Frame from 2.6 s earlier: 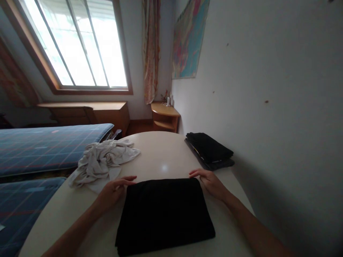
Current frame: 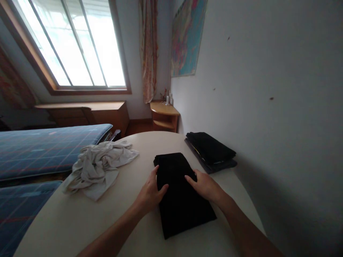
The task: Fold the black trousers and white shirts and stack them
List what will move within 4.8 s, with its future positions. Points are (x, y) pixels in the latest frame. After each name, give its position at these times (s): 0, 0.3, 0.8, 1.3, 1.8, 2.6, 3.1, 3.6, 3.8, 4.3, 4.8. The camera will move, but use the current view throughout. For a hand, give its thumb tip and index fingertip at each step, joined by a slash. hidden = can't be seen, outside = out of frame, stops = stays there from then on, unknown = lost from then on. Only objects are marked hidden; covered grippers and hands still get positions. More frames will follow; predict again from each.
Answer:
black trousers: (180, 191) (181, 189) (205, 148) (213, 140) (213, 146) stops
white shirt: (100, 158) (100, 158) (100, 158) (100, 158) (100, 158) (100, 158) (100, 158) (98, 157) (96, 155) (129, 159) (173, 164)
left hand: (166, 184)/(159, 166) (167, 188)/(163, 165) (193, 155)/(186, 133) (212, 146)/(199, 133) (205, 152)/(197, 139) (160, 180)/(162, 169) (123, 155)/(122, 149) (96, 154)/(98, 150) (97, 149)/(102, 147) (157, 170)/(162, 177) (138, 162)/(134, 150)
right hand: (186, 175)/(189, 173) (189, 176)/(186, 164) (209, 141)/(203, 133) (218, 133)/(212, 131) (206, 136)/(208, 131) (181, 153)/(182, 145) (176, 166)/(176, 158) unknown

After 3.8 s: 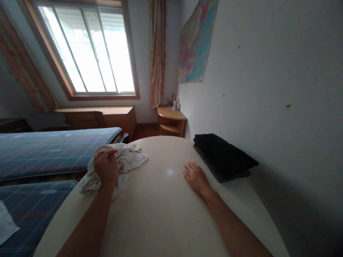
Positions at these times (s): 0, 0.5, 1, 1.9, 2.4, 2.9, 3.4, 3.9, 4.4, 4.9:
white shirt: (111, 158) (143, 163) (183, 170) (179, 169) (176, 176) (181, 174) (178, 180) (170, 184) (164, 181) (168, 168)
left hand: (112, 152)/(117, 151) (170, 175)/(174, 183) (148, 167)/(145, 154) (162, 163)/(162, 167) (154, 158)/(154, 145) (171, 168)/(167, 152) (159, 151)/(158, 157) (158, 152)/(159, 154) (142, 144)/(143, 146) (118, 140)/(119, 140)
right hand: (185, 172)/(185, 164) (168, 185)/(169, 165) (200, 159)/(203, 151) (186, 150)/(189, 146) (180, 163)/(179, 155) (182, 152)/(180, 154) (193, 145)/(197, 157) (178, 179)/(173, 175) (173, 185)/(174, 181) (209, 137)/(214, 135)

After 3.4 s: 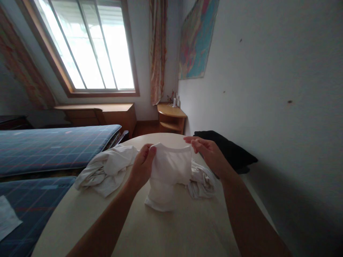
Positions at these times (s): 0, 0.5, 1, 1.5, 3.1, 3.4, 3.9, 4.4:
white shirt: (176, 175) (168, 179) (162, 177) (167, 163) (165, 190) (169, 176) (172, 188) (174, 186)
left hand: (157, 146)/(157, 153) (156, 148)/(157, 149) (140, 139)/(142, 142) (116, 135)/(118, 136) (141, 142)/(143, 141) (127, 139)/(130, 136) (143, 157)/(138, 157) (137, 160)/(139, 159)
right hand: (191, 140)/(195, 152) (176, 174)/(171, 171) (172, 180)/(173, 177) (208, 133)/(213, 131) (172, 176)/(173, 184) (195, 140)/(193, 146) (187, 172)/(188, 160) (197, 153)/(198, 150)

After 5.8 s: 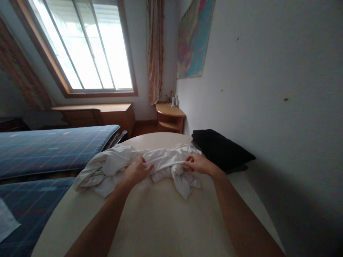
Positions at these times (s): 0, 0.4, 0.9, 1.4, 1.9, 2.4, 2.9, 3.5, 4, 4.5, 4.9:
white shirt: (170, 166) (169, 165) (169, 162) (172, 158) (170, 163) (167, 160) (167, 161) (170, 158) (172, 158) (167, 158) (166, 158)
left hand: (152, 164)/(146, 163) (143, 155)/(142, 153) (158, 169)/(151, 166) (152, 159)/(153, 157) (153, 166)/(148, 149) (141, 151)/(139, 145) (148, 173)/(152, 159) (141, 161)/(144, 152) (146, 158)/(147, 155) (156, 157)/(152, 154) (159, 159)/(155, 155)
right hand: (184, 164)/(185, 164) (181, 163)/(179, 162) (189, 158)/(195, 165) (193, 148)/(194, 152) (188, 160)/(187, 155) (190, 156)/(191, 157) (184, 166)/(181, 149) (196, 147)/(198, 135) (204, 147)/(203, 139) (167, 170)/(167, 160) (169, 160)/(164, 160)

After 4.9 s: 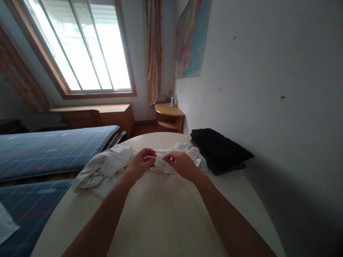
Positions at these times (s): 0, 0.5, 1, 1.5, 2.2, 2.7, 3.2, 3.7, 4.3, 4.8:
white shirt: (165, 158) (167, 158) (170, 159) (169, 159) (169, 158) (168, 159) (168, 161) (168, 160) (167, 192) (174, 199)
left hand: (158, 159)/(154, 155) (170, 168)/(162, 161) (149, 152)/(147, 150) (140, 148)/(137, 147) (128, 146)/(127, 144) (128, 146)/(127, 144) (132, 147)/(131, 145) (131, 147)/(132, 144) (98, 223)/(105, 226) (138, 221)/(146, 208)
right hand: (167, 159)/(163, 159) (166, 153)/(164, 152) (194, 145)/(192, 143) (196, 161)/(201, 162) (204, 152)/(204, 149) (200, 150)/(199, 151) (197, 155)/(194, 153) (199, 152)/(196, 151) (236, 193)/(235, 198) outside

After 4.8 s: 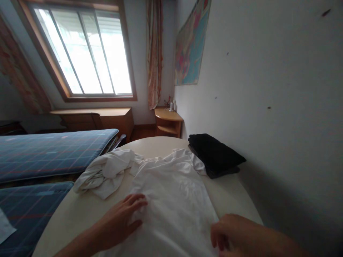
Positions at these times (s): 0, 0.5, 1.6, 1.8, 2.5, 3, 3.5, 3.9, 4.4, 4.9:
white shirt: (171, 200) (168, 201) (169, 203) (169, 202) (163, 193) (166, 196) (166, 198) (165, 197) (165, 194) (161, 191)
left hand: (137, 221)/(146, 209) (144, 203)/(145, 207) (154, 175)/(154, 175) (153, 171)/(152, 172) (145, 157)/(143, 153) (139, 162)/(140, 159) (131, 155)/(135, 153) (129, 150)/(130, 151) (149, 154)/(149, 156) (144, 152)/(142, 152)
right hand: outside (203, 251)/(196, 249) (176, 159)/(174, 159) (177, 161)/(175, 161) (175, 150)/(178, 145) (178, 159)/(177, 155) (179, 159)/(178, 157) (177, 163)/(176, 160) (178, 161)/(178, 164) (172, 157)/(172, 157)

